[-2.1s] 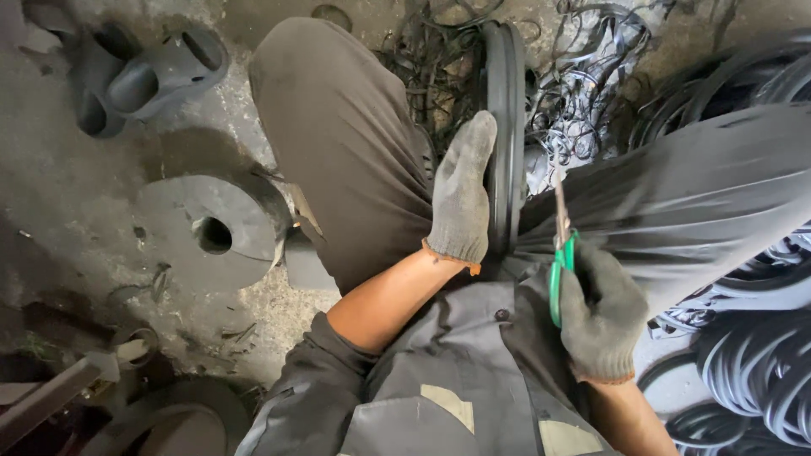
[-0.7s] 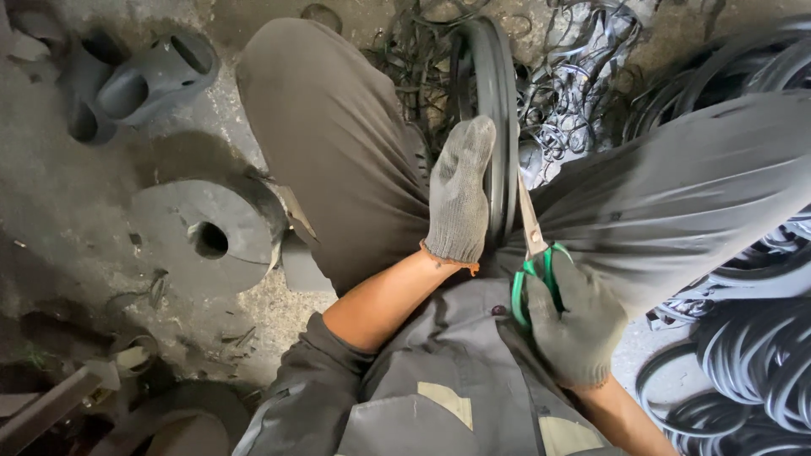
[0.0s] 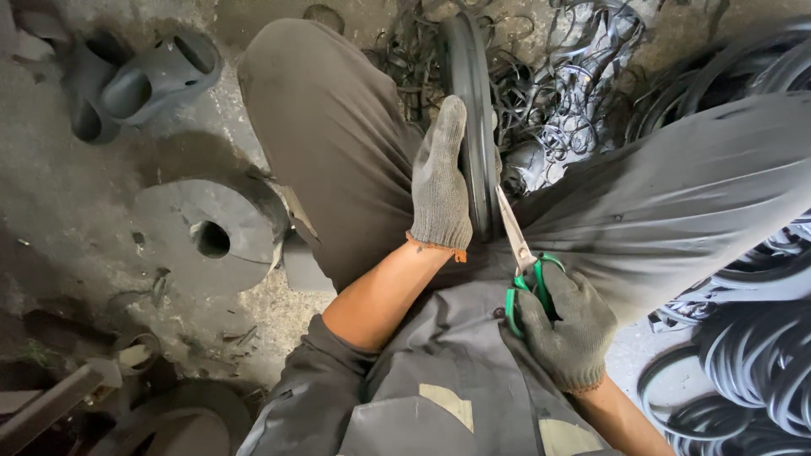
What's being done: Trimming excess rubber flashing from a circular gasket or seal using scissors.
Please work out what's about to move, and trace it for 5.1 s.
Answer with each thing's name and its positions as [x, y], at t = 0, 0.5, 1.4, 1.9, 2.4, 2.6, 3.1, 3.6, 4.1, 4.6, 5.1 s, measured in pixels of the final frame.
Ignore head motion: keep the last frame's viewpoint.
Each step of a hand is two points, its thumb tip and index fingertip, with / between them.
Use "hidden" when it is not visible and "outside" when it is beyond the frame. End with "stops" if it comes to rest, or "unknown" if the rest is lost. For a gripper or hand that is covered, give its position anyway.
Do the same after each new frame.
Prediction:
black rubber ring gasket: [474, 127] [475, 128] [497, 156] [536, 117] [487, 137] [476, 142] [486, 155] [481, 147] [489, 139] stops
green-handled scissors: [525, 262] [524, 263] [563, 221] [553, 230] [544, 240] [540, 243] [543, 292] [534, 284] stops
left hand: [452, 111]/[474, 103] [453, 118]/[477, 111] [478, 146]/[497, 141] [515, 98]/[523, 113] [462, 93]/[491, 80] [442, 108]/[468, 106] [459, 123]/[490, 126] [453, 117]/[486, 114] [464, 128]/[481, 116] [470, 134]/[485, 120] [470, 142]/[485, 130]
right hand: [512, 295]/[530, 279] [509, 303]/[522, 285] [564, 259]/[574, 233] unknown

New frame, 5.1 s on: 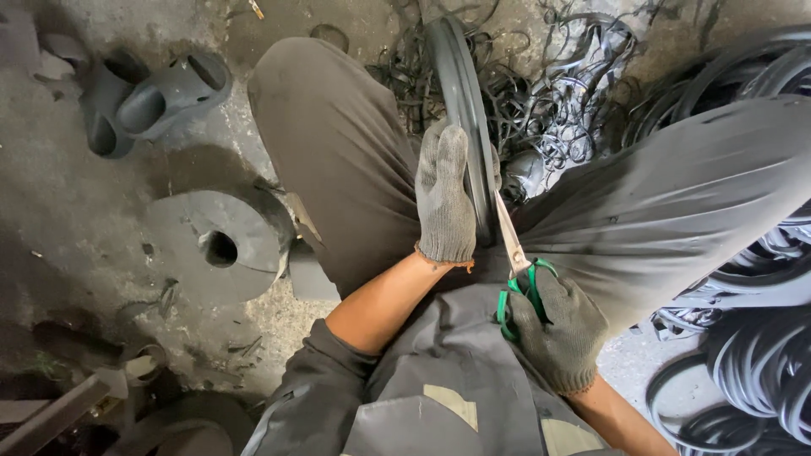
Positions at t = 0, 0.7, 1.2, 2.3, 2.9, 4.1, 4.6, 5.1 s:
black rubber ring gasket: [469, 130] [488, 133] [499, 145] [510, 62] [534, 141] [466, 97] [470, 86] [473, 87]
green-handled scissors: [520, 266] [531, 243] [608, 128] [793, 60] [693, 41] [526, 239] [529, 229] [530, 228]
left hand: [454, 134]/[469, 124] [479, 160]/[491, 145] [491, 244]/[478, 232] [306, 156]/[361, 135] [467, 89]/[572, 120] [434, 76]/[490, 74] [452, 84]/[495, 61] [457, 90]/[492, 68]
right hand: [508, 297]/[521, 281] [528, 274]/[543, 246] [586, 135]/[582, 151] [673, 98]/[697, 58] [648, 50]/[679, 15] [522, 272]/[543, 247] [523, 267]/[547, 241] [524, 263]/[552, 236]

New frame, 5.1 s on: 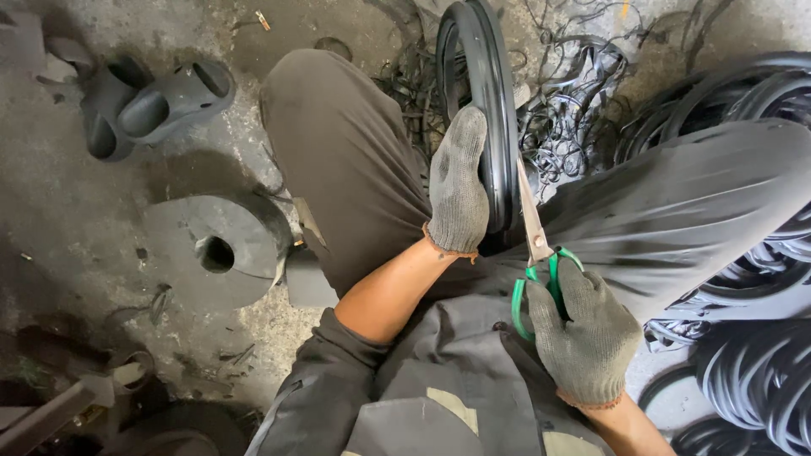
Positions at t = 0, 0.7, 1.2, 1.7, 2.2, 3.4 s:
black rubber ring gasket: [487, 119] [484, 122] [486, 124] [490, 124] [516, 125] [560, 8]
green-handled scissors: [539, 251] [535, 250] [534, 249] [544, 239] [616, 138] [581, 85]
left hand: [473, 121]/[504, 102] [468, 125]/[493, 120] [470, 127]/[497, 116] [482, 140]/[501, 115] [509, 145]/[533, 137] [425, 17]/outside
right hand: [533, 285]/[560, 259] [531, 284]/[553, 262] [532, 283]/[553, 257] [539, 273]/[563, 244] [604, 159]/[619, 154] outside

